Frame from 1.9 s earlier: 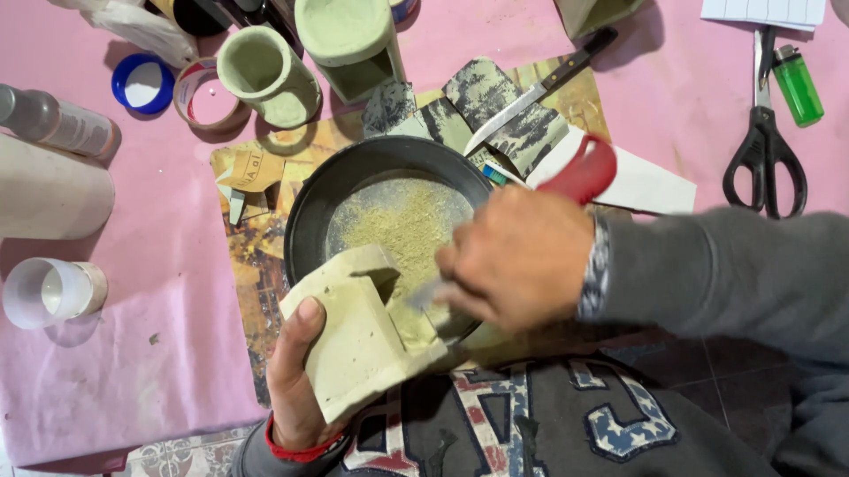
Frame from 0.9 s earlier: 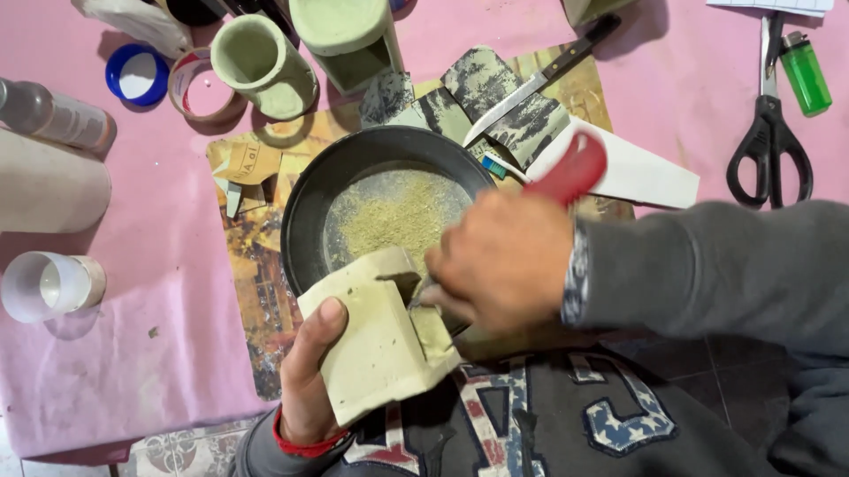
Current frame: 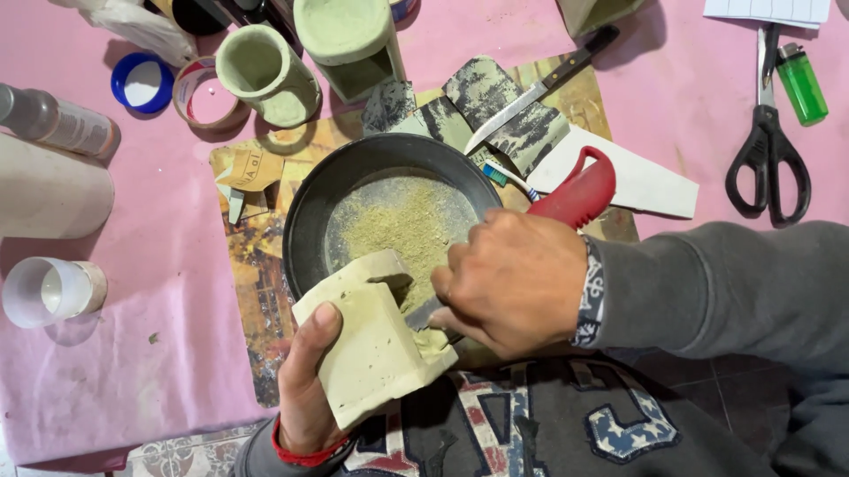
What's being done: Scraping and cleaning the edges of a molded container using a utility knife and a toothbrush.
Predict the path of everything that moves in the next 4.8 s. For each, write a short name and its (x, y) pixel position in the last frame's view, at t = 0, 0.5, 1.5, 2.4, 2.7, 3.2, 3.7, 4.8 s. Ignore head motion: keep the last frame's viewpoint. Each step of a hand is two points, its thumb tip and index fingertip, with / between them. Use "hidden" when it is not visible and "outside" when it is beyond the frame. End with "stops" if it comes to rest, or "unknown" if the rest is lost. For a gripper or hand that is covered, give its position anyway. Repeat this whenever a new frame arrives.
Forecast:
pale square molded container with side opening: (371, 338) (381, 340) (373, 331) (376, 344) (377, 342) (363, 293) (337, 263) (312, 277)
red utility knife: (539, 220) (540, 226) (538, 210) (540, 232) (543, 223) (583, 204) (594, 216) (456, 192)
left hand: (323, 307)/(378, 275) (336, 312)/(392, 281) (323, 304)/(380, 272) (325, 310)/(385, 281) (333, 312)/(391, 287) (397, 334)/(325, 230) (338, 259)/(312, 180) (184, 269)/(302, 182)
right hand: (439, 324)/(479, 289) (453, 335)/(489, 305) (435, 306)/(471, 275) (440, 337)/(473, 297) (442, 314)/(480, 288) (462, 268)/(496, 245) (474, 281)/(496, 240) (457, 230)/(488, 213)

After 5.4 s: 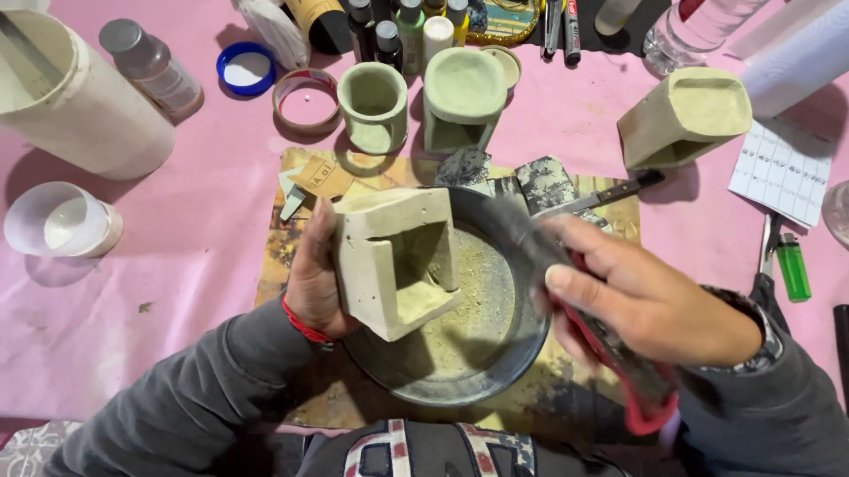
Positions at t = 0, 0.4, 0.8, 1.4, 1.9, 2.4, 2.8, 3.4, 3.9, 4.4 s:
pale square molded container with side opening: (395, 261) (403, 253) (406, 246) (417, 261) (416, 262) (404, 258) (406, 260) (415, 269) (400, 257) (399, 250)
red utility knife: (590, 318) (585, 305) (583, 285) (555, 288) (550, 299) (523, 287) (515, 276) (523, 285) (520, 291) (527, 301)
left hand: (318, 197)/(394, 191) (331, 198)/(398, 195) (339, 200)/(397, 192) (360, 213)/(413, 195) (364, 222)/(414, 193) (335, 208)/(406, 195) (341, 211)/(409, 201) (366, 222)/(418, 203) (344, 225)/(402, 184) (339, 224)/(400, 184)
right hand: (555, 279)/(517, 234) (569, 321)/(521, 242) (595, 341)/(544, 245) (572, 322)/(533, 251) (565, 328)/(527, 263) (569, 357)/(524, 282) (574, 359)/(528, 287) (571, 353)/(522, 275) (579, 364)/(526, 282) (592, 361)/(536, 306)

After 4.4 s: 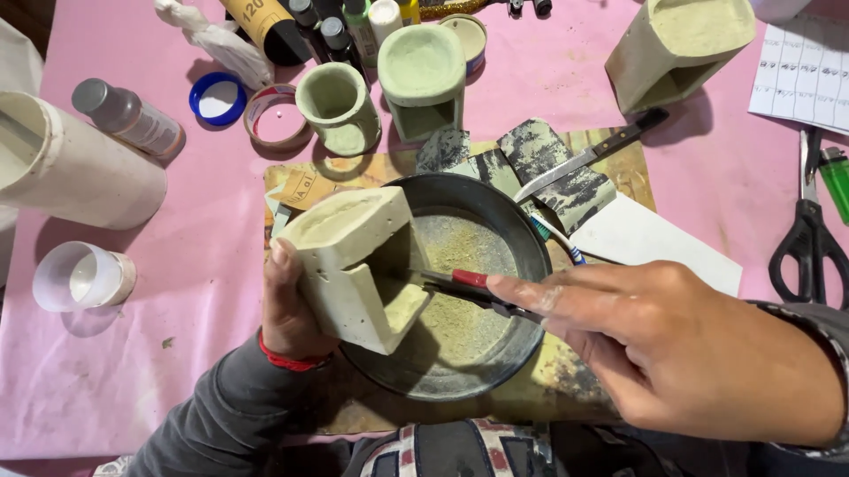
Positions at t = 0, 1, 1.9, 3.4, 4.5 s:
pale square molded container with side opening: (358, 265) (366, 271) (370, 270) (334, 266) (369, 274)
red utility knife: (494, 294) (502, 258) (501, 270) (615, 243) (469, 261)
left hand: (281, 254)/(355, 198) (293, 239)/(353, 202) (301, 240)/(356, 208) (229, 213)/(368, 197) (325, 277)/(368, 204)
right hand: (571, 346)/(503, 299) (583, 306)/(517, 255) (571, 307)/(507, 268) (685, 267)/(622, 197) (495, 279)/(500, 248)

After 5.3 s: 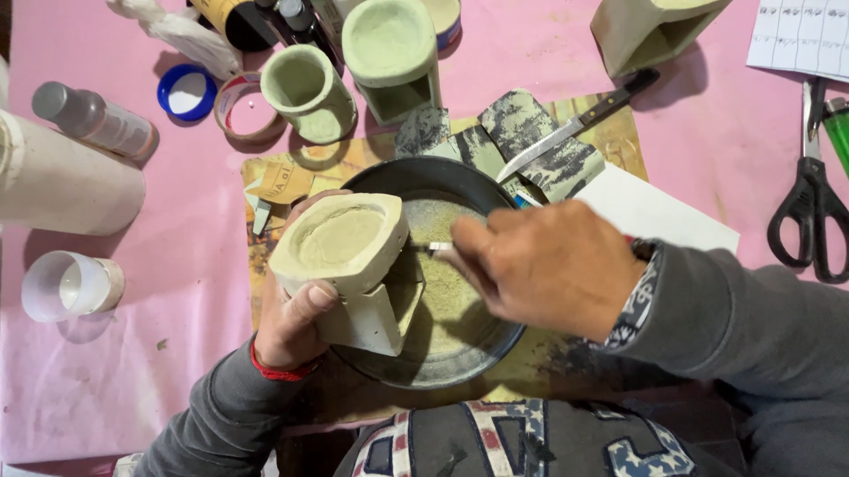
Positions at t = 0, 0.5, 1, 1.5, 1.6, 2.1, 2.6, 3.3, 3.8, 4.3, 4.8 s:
pale square molded container with side opening: (350, 268) (346, 272) (337, 265) (336, 268) (343, 271) (344, 268) (354, 267) (320, 270) (330, 274) (360, 275) (356, 277)
red utility knife: (446, 249) (445, 246) (440, 271) (439, 272) (443, 257) (440, 246) (434, 256) (498, 282) (494, 317) (484, 297) (491, 323)
left hand: (320, 290)/(338, 194) (316, 287)/(342, 195) (311, 284)/(331, 191) (312, 295)/(330, 191) (313, 298)/(334, 194) (322, 296)/(335, 195) (340, 302)/(342, 195) (225, 287)/(305, 189) (297, 327)/(326, 193) (359, 347)/(346, 202) (352, 349)/(341, 203)
right hand: (451, 262)/(492, 252) (447, 257)/(486, 244) (446, 280)/(479, 267) (447, 281)/(487, 269) (447, 266)/(487, 257) (442, 262)/(481, 251) (451, 268)/(469, 258) (526, 321)/(472, 260) (542, 361)/(439, 321) (519, 337)/(432, 280) (512, 342)/(439, 297)

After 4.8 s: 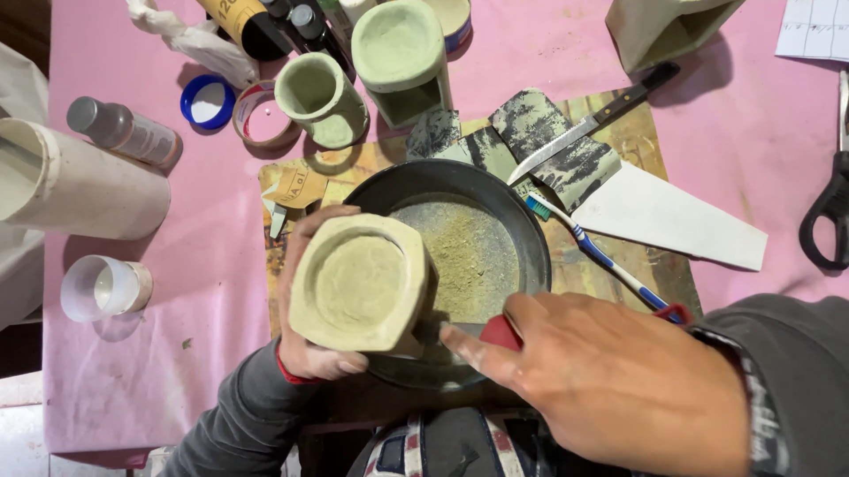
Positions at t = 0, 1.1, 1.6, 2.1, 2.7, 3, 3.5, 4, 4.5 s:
pale square molded container with side opening: (362, 286) (370, 297) (357, 289) (335, 261) stops
red utility knife: (501, 333) (482, 306) (497, 307) (540, 255) (515, 234) (488, 234) (480, 238) (503, 217) (475, 233)
left hand: (355, 361)/(350, 210) (366, 376)/(356, 220) (377, 355)/(342, 214) (259, 279)/(322, 192) (254, 262)/(319, 192) (258, 262)/(319, 192) stops
right hand: (522, 353)/(448, 305) (501, 356)/(470, 326) (535, 355)/(449, 308) (518, 280)/(490, 266) (497, 172)/(460, 207) (491, 223)/(442, 212) (481, 230)/(467, 260) (490, 210)/(477, 218) (489, 226)/(452, 236)

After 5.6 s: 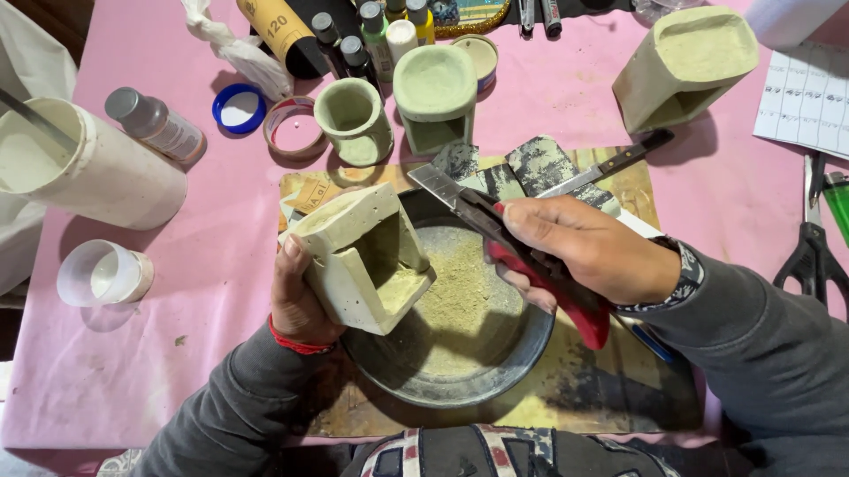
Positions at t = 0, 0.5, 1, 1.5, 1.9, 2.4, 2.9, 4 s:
pale square molded container with side opening: (362, 257) (359, 256) (345, 265) (449, 305) (311, 225) (309, 231) (321, 231) (321, 231)
red utility knife: (520, 248) (494, 244) (524, 202) (556, 174) (548, 181) (515, 233) (494, 270) (461, 270)
left hand: (294, 242)/(348, 197) (292, 238)/(351, 194) (357, 317)/(333, 205) (430, 325)/(453, 247) (264, 259)/(295, 158) (300, 283)/(299, 178) (295, 297)/(278, 169) (397, 245)/(396, 274)
right hand: (512, 221)/(507, 263) (517, 251)/(470, 256) (544, 202)/(498, 205) (582, 172)/(521, 179) (567, 176)/(529, 197) (527, 228)/(484, 237) (509, 270)/(465, 283) (501, 295)/(472, 296)

